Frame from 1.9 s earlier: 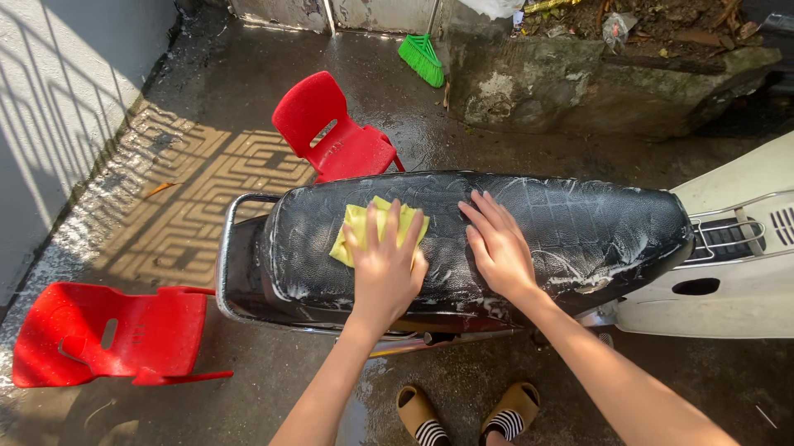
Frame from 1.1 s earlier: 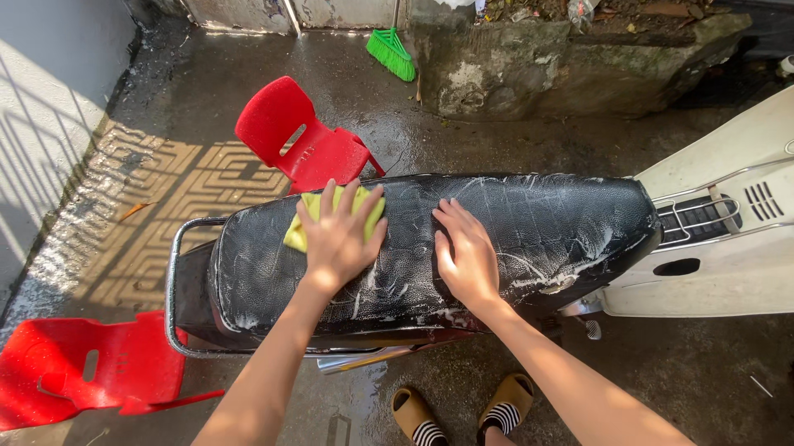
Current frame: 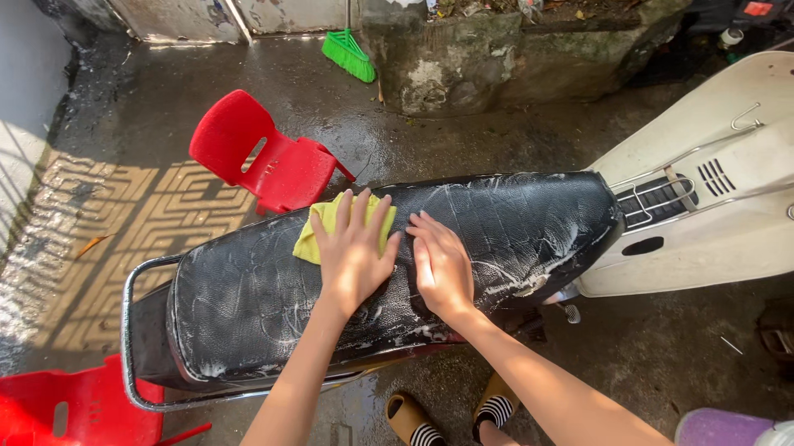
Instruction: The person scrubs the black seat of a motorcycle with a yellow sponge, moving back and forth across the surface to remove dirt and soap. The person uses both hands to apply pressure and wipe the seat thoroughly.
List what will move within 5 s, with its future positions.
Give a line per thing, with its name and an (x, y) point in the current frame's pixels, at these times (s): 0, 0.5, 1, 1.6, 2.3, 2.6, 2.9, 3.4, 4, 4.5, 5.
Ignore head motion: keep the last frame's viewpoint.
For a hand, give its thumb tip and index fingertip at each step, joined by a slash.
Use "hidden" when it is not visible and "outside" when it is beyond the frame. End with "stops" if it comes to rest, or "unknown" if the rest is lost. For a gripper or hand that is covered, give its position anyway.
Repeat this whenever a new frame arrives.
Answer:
yellow cleaning cloth: (344, 230) (348, 260) (366, 294) (437, 241) (567, 195) (565, 198) (586, 216) (593, 215) (544, 215) (454, 218) (386, 227)
left hand: (397, 237)/(387, 201) (403, 255)/(374, 213) (421, 301)/(413, 254) (487, 245)/(474, 207) (628, 214)/(610, 170) (599, 227)/(570, 186) (493, 235)/(484, 198) (495, 226)/(485, 191) (481, 250)/(479, 213) (352, 274)/(348, 238) (300, 297)/(299, 255)
right hand: (419, 241)/(407, 231) (420, 241)/(410, 232) (424, 238)/(411, 230) (536, 208)/(526, 182) (633, 170)/(601, 162) (559, 196)/(546, 175) (556, 251)/(541, 219) (562, 249)/(540, 221) (510, 250)/(487, 221) (418, 260)/(392, 225) (338, 282)/(321, 237)

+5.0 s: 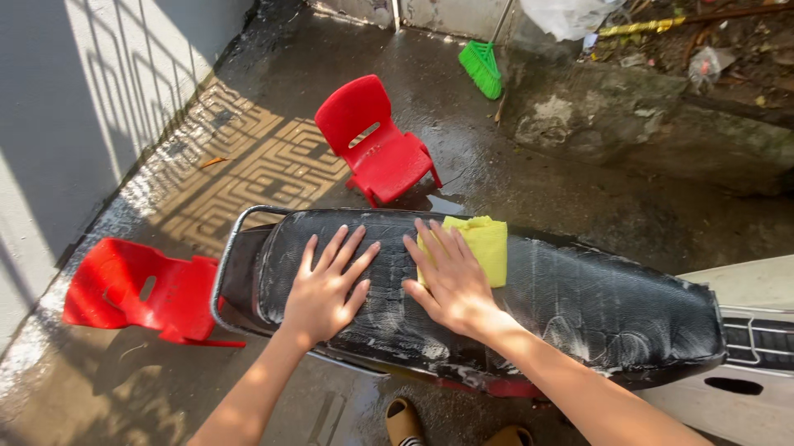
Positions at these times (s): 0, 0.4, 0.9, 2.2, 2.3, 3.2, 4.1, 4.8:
yellow cleaning cloth: (464, 253) (445, 261) (411, 254) (337, 259) (336, 234) (321, 257) (325, 257) (285, 251)
left hand: (367, 283)/(379, 247) (365, 281)/(375, 243) (353, 275)/(364, 240) (287, 256)/(289, 223) (290, 255)/(291, 224) (285, 256)/(284, 221) (359, 276)/(348, 250) (306, 260)/(291, 233)
right hand: (403, 284)/(403, 238) (411, 266)/(425, 222) (366, 278)/(390, 230) (297, 278)/(307, 245) (299, 245)/(309, 214) (290, 280)/(296, 259) (381, 252)/(385, 232) (362, 255)/(363, 230)

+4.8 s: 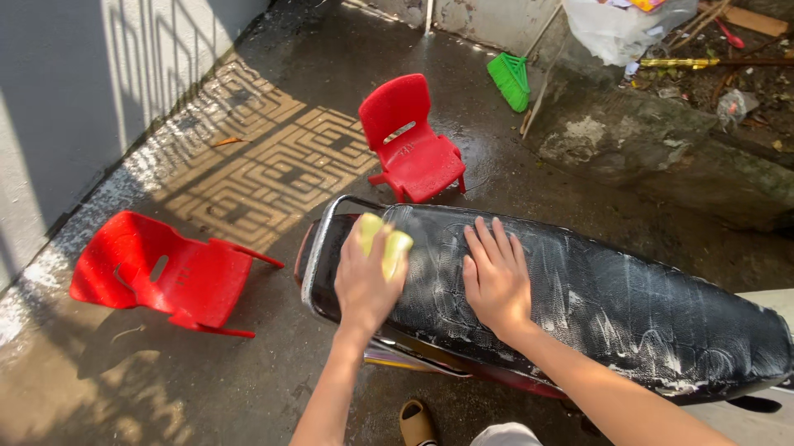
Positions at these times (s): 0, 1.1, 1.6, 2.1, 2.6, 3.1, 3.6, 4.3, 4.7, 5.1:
yellow cleaning cloth: (382, 244) (398, 221) (420, 235) (502, 259) (550, 286) (637, 296) (746, 329) (734, 333) (609, 304) (509, 260)
left hand: (403, 255)/(390, 227) (421, 237)/(413, 210) (458, 264)/(456, 234) (548, 297)/(549, 250) (608, 326)/(598, 283) (693, 322)/(687, 287) outside (655, 333)/(661, 296) (566, 304)/(572, 268) (465, 282)/(470, 249)
right hand: (467, 257)/(466, 232) (465, 258)/(467, 233) (496, 239)/(501, 214) (590, 289)/(589, 256) (630, 285)/(628, 266) (732, 320)/(732, 298) outside/(771, 296) (685, 328)/(693, 297) (572, 307)/(584, 271) (477, 263)/(484, 234)

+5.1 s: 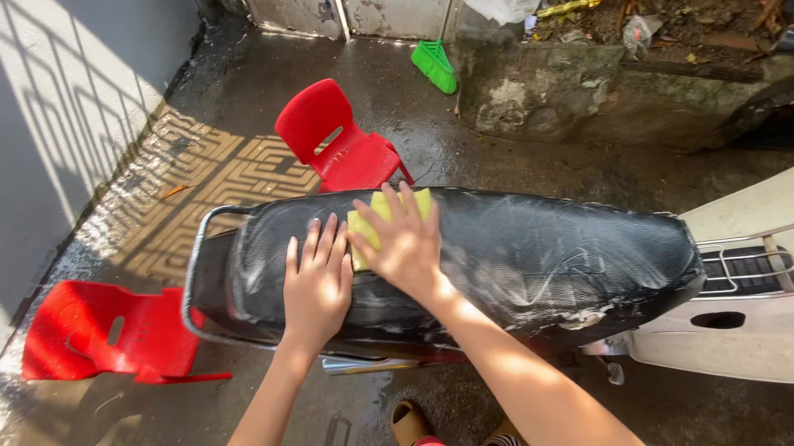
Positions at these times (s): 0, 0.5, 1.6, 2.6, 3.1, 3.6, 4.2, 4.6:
yellow cleaning cloth: (388, 227) (278, 247) (267, 216) (341, 227) (445, 262) (541, 263) (667, 232) (644, 224)
left hand: (346, 260)/(345, 225) (241, 284)/(233, 252) (280, 216)/(265, 197) (383, 240)/(368, 206) (487, 295)/(487, 256) (588, 288)/(582, 250) (711, 268)/(729, 203) (588, 246)/(582, 213)
right hand: (354, 238)/(356, 207) (244, 247)/(228, 235) (352, 213)/(364, 193) (409, 233)/(400, 209) (531, 237)/(519, 209) (652, 232)/(639, 211) (717, 213)/(684, 214) (622, 223)/(626, 203)

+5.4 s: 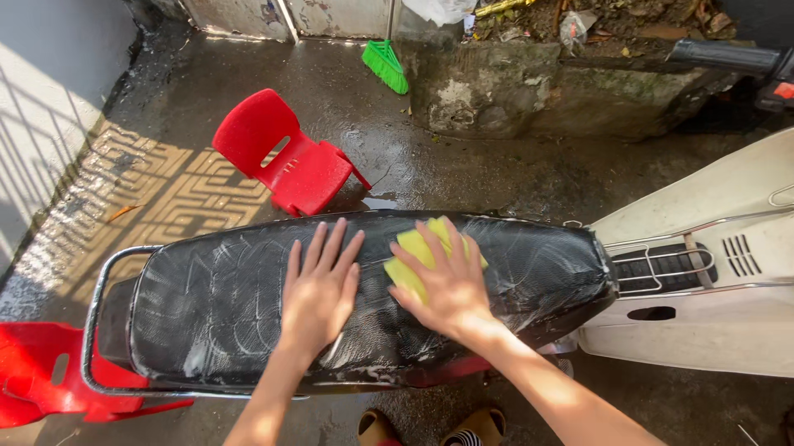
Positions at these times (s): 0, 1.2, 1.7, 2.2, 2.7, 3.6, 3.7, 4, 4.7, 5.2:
yellow cleaning cloth: (433, 258) (155, 307) (211, 249) (330, 272) (513, 255) (384, 269) (404, 315) (385, 249) (355, 298) (361, 326)
left hand: (355, 268)/(360, 233) (144, 324)/(130, 277) (249, 268)/(225, 225) (367, 304)/(358, 252) (554, 288)/(549, 233) (322, 294)/(323, 256) (270, 307)/(272, 267) (273, 304)/(269, 262) (278, 312)/(268, 264) (281, 309)/(278, 263)
right hand: (393, 288)/(395, 248) (155, 308)/(139, 274) (245, 297)/(240, 265) (393, 265)/(393, 234) (564, 247)/(559, 231) (369, 285)/(376, 243) (388, 337)/(388, 283) (356, 248)/(383, 225) (315, 302)/(339, 262) (327, 328)/(342, 287)

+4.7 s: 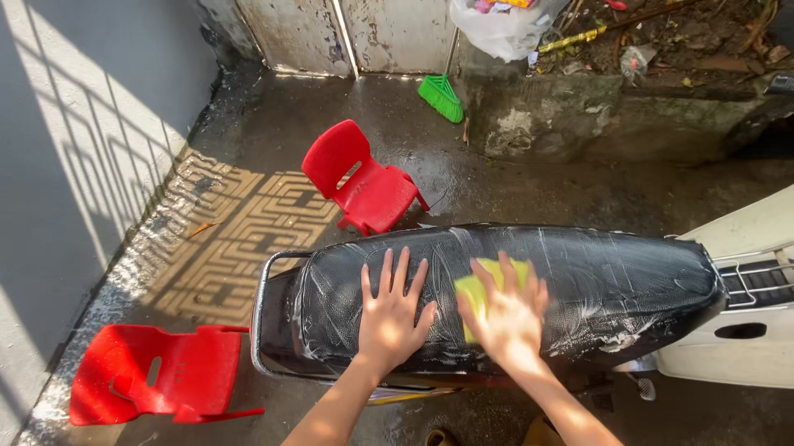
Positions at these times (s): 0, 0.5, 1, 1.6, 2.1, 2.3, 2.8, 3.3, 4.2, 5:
yellow cleaning cloth: (494, 296) (502, 321) (484, 319) (464, 342) (489, 353) (505, 353) (494, 395) (454, 404) (466, 400) (430, 382)
left hand: (435, 303)/(426, 261) (434, 302)/(429, 262) (429, 302)/(429, 267) (413, 306)/(412, 279) (426, 353)/(418, 318) (419, 376)/(414, 338) (429, 390)/(409, 380) (417, 395)/(413, 381) (395, 387)/(394, 371) (375, 388)/(378, 371)
right hand: (459, 298)/(474, 265) (470, 321)/(478, 286) (456, 335)/(458, 294) (437, 362)/(437, 325) (462, 356)/(470, 331) (482, 354)/(494, 331) (467, 384)/(483, 379) (428, 400)/(433, 392) (438, 395)/(458, 381) (407, 379)/(412, 373)

